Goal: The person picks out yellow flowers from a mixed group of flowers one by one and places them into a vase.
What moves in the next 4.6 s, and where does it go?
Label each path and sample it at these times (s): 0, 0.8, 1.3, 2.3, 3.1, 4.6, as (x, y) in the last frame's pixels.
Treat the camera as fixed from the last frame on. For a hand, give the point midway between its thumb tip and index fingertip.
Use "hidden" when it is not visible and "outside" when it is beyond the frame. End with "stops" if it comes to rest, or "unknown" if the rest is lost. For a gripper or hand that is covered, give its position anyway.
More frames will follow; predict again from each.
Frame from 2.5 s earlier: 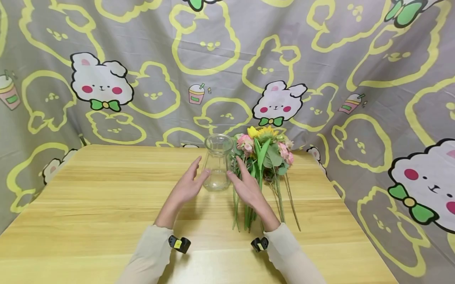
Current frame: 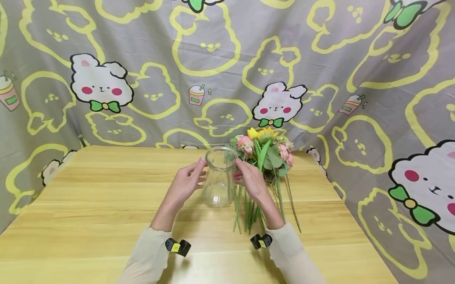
right hand: (235, 163) (235, 163) (235, 163) (254, 159) (263, 169) (259, 174)

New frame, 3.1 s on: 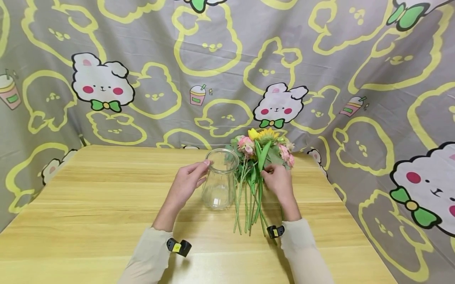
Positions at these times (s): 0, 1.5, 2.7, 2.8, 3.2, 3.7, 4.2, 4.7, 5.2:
yellow tulip: (261, 159) (260, 160) (261, 158) (260, 157) (258, 154) (255, 144) (248, 120) (246, 88) (238, 88)
right hand: (264, 170) (259, 175) (262, 174) (262, 174) (258, 172) (258, 160) (250, 135) (245, 109) (235, 111)

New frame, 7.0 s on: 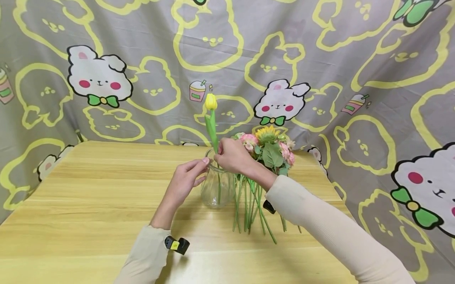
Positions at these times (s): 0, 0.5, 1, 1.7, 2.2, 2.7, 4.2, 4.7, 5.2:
right hand: (218, 157) (218, 160) (219, 155) (226, 144) (252, 135) (271, 147) (276, 176) stops

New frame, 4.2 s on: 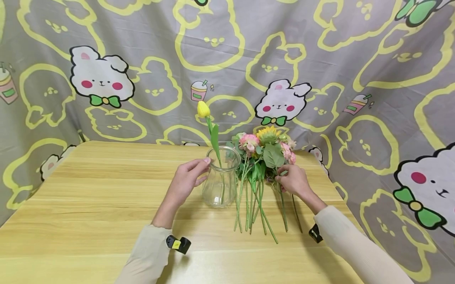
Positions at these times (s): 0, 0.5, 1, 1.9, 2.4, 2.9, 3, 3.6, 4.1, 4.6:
sunflower with broad leaves: (272, 154) (272, 153) (272, 150) (266, 135) (258, 99) (256, 64) (255, 62) (246, 80) (233, 103) (225, 119)
right hand: (278, 176) (278, 176) (278, 174) (273, 157) (262, 126) (255, 98) (253, 96) (239, 111) (228, 131) (224, 145)

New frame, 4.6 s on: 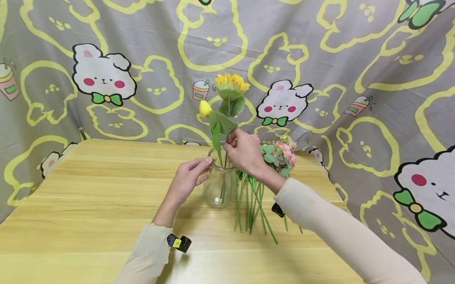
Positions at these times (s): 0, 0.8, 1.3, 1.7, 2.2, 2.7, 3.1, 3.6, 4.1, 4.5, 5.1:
sunflower with broad leaves: (227, 119) (221, 126) (222, 127) (227, 126) stops
right hand: (226, 144) (222, 152) (221, 154) (225, 150) (227, 148) (237, 139) (254, 136) (248, 162) (246, 179) (244, 182) (244, 182)

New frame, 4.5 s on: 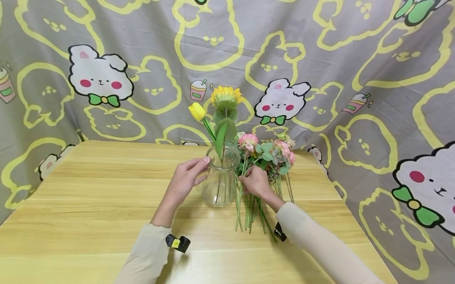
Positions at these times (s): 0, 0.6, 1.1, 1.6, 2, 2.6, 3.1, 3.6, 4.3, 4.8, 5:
pink flower sprig with leaves: (248, 143) (247, 143) (251, 138) (271, 123) (283, 125) (288, 139) (287, 143) stops
right hand: (242, 182) (242, 181) (245, 176) (262, 159) (275, 161) (282, 174) (283, 181) (284, 182) (284, 177) (268, 173) (263, 176)

